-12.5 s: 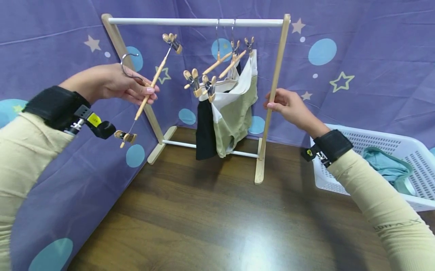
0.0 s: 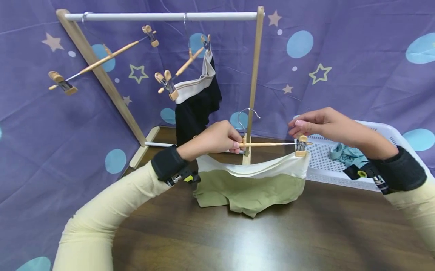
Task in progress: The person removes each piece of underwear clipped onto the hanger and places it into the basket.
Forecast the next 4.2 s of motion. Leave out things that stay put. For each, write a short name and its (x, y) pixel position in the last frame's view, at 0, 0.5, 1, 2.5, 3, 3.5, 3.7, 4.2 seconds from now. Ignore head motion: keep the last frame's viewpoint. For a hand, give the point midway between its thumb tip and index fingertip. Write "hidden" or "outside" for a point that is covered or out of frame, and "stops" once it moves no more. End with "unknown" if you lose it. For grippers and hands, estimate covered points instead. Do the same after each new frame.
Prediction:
left hand: (236, 147) (239, 149) (245, 150) (243, 153) stops
right hand: (287, 125) (288, 138) (286, 141) (283, 151) stops

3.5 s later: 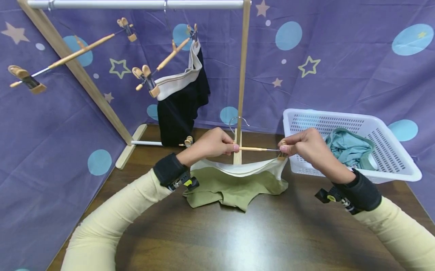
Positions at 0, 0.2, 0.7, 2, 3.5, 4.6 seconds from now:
olive underwear with white waistband: (237, 184) (236, 184) (236, 184) (233, 188) (237, 197) (240, 198)
left hand: (232, 151) (233, 150) (232, 151) (231, 150) (230, 161) (235, 160)
right hand: (274, 146) (274, 145) (274, 145) (271, 144) (272, 142) (272, 130)

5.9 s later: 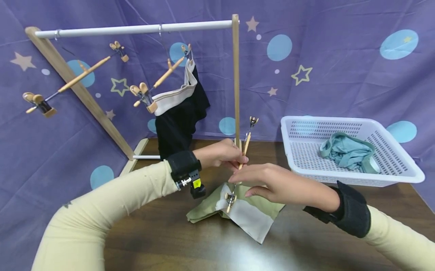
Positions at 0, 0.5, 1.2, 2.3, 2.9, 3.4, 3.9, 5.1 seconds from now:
wooden clip hanger: (243, 158) (243, 160) (242, 161) (242, 165) stops
olive underwear with white waistband: (241, 209) (239, 213) (238, 215) (232, 213) (230, 213) (227, 212) stops
right hand: (233, 189) (228, 202) (229, 207) (230, 215) unknown

